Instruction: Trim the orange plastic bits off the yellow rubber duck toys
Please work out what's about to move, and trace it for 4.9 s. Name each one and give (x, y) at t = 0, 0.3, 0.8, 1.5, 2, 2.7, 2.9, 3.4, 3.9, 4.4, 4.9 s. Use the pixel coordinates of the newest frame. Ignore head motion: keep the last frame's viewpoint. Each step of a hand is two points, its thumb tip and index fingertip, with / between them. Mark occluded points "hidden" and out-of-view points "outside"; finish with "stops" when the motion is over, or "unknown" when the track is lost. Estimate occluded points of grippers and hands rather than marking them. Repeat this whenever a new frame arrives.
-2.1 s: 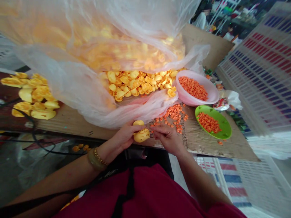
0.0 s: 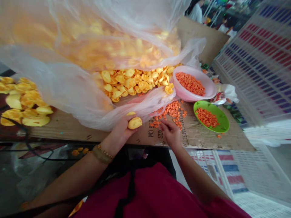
yellow toy duck shell: (134, 122) (135, 132) (119, 115) (132, 131) (133, 130) (132, 129) (132, 129) (133, 130) (140, 132) (141, 132) (138, 132)
left hand: (137, 121)/(136, 119) (137, 122)/(141, 123) (124, 107)/(124, 104) (134, 119)/(139, 120) (134, 120)/(136, 120) stops
right hand: (162, 124)/(160, 123) (166, 126)/(164, 126) (159, 117)/(158, 119) (164, 119)/(161, 116) (143, 128)/(137, 126) (143, 130)/(137, 131) (143, 133)/(136, 134) (141, 134)/(139, 137) (146, 141)/(144, 141) (146, 142)/(146, 145) (158, 134)/(156, 137)

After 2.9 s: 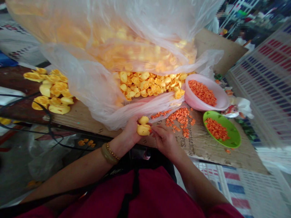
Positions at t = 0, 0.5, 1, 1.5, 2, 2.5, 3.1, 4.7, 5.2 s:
yellow toy duck shell: (144, 127) (143, 128) (149, 131) (151, 131) (148, 130) (152, 134) (152, 137) (148, 131) hidden
right hand: (154, 132)/(147, 132) (152, 134)/(149, 136) (154, 141)/(152, 141) (155, 142)/(154, 145) (167, 136)/(164, 139) (171, 127)/(169, 128) (161, 136)/(159, 133) (157, 139)/(151, 139) (160, 90)/(158, 92)

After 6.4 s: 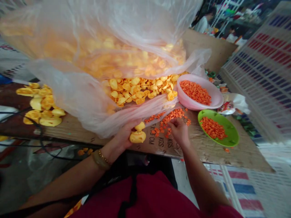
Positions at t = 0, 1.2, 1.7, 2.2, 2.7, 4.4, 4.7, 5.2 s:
yellow toy duck shell: (138, 134) (137, 134) (140, 132) (144, 136) (150, 132) (150, 135) (123, 137) hidden
left hand: (142, 121)/(142, 123) (144, 122)/(147, 122) (150, 120)/(153, 119) unknown
right hand: (167, 124)/(166, 124) (145, 136)/(142, 139) (150, 134)/(145, 137) (151, 148)/(149, 146) (170, 133)/(168, 133) (158, 139)/(153, 138) (153, 118)/(152, 122) (169, 97)/(171, 88)

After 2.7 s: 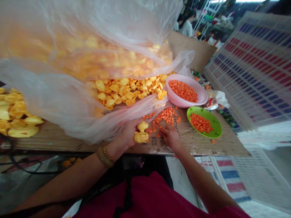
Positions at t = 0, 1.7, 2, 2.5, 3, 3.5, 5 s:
yellow toy duck shell: (141, 134) (142, 136) (113, 142) hidden hidden hidden hidden
yellow toy duck shell: (162, 94) (162, 94) (162, 94) (158, 94) (139, 132) (139, 133) (134, 135)
right hand: (161, 132)/(160, 132) (150, 140)/(145, 140) (144, 119)/(143, 123) (159, 98)/(160, 89) (161, 124)/(159, 123) (159, 120)/(158, 117) (142, 137)/(139, 139)

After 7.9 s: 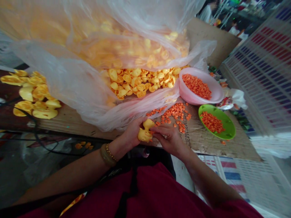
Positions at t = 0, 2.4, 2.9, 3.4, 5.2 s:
yellow toy duck shell: hidden hidden (153, 117) (152, 126) (147, 126)
right hand: (154, 133)/(147, 130) (151, 87)/(151, 87) (180, 114)/(176, 117) (183, 117)/(181, 118) (155, 129)/(150, 131)

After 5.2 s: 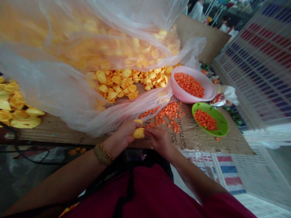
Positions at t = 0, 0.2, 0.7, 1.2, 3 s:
yellow toy duck shell: (138, 130) (138, 133) (143, 133) (142, 135) hidden
left hand: (145, 128)/(144, 126) (146, 122)/(143, 125) (147, 120)/(147, 124) (147, 123)/(152, 123) (121, 131)/(121, 108)
right hand: (146, 133)/(142, 135) (150, 142)/(148, 143) (158, 132)/(157, 133) (155, 130)/(152, 133) (122, 96)/(124, 96)

